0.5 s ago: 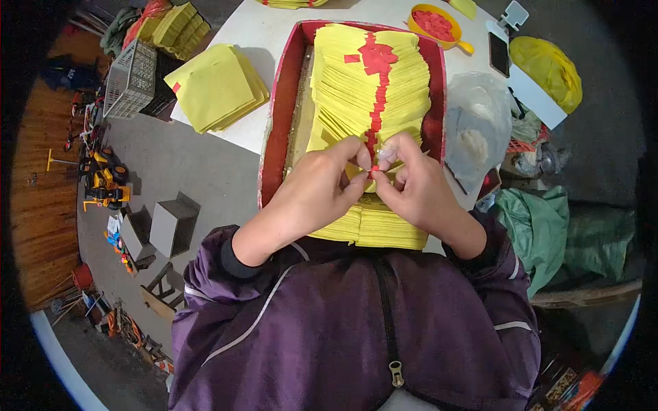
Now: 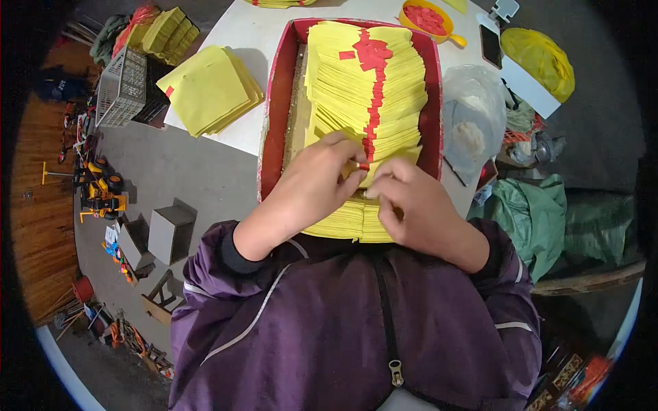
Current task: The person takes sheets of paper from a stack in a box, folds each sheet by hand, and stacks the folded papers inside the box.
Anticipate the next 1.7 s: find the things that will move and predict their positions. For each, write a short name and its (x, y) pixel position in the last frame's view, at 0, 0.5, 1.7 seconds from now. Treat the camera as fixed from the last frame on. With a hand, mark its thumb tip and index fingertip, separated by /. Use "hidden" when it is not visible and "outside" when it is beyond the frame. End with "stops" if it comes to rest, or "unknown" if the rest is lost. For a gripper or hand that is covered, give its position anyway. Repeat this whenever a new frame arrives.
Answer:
yellow paper sheet: (366, 195) (365, 189) (370, 173)
left hand: (353, 179)/(355, 169) (344, 201)/(346, 189) (344, 176)/(343, 163)
right hand: (385, 201)/(379, 188) (382, 192)/(379, 182) (393, 183)/(389, 168)

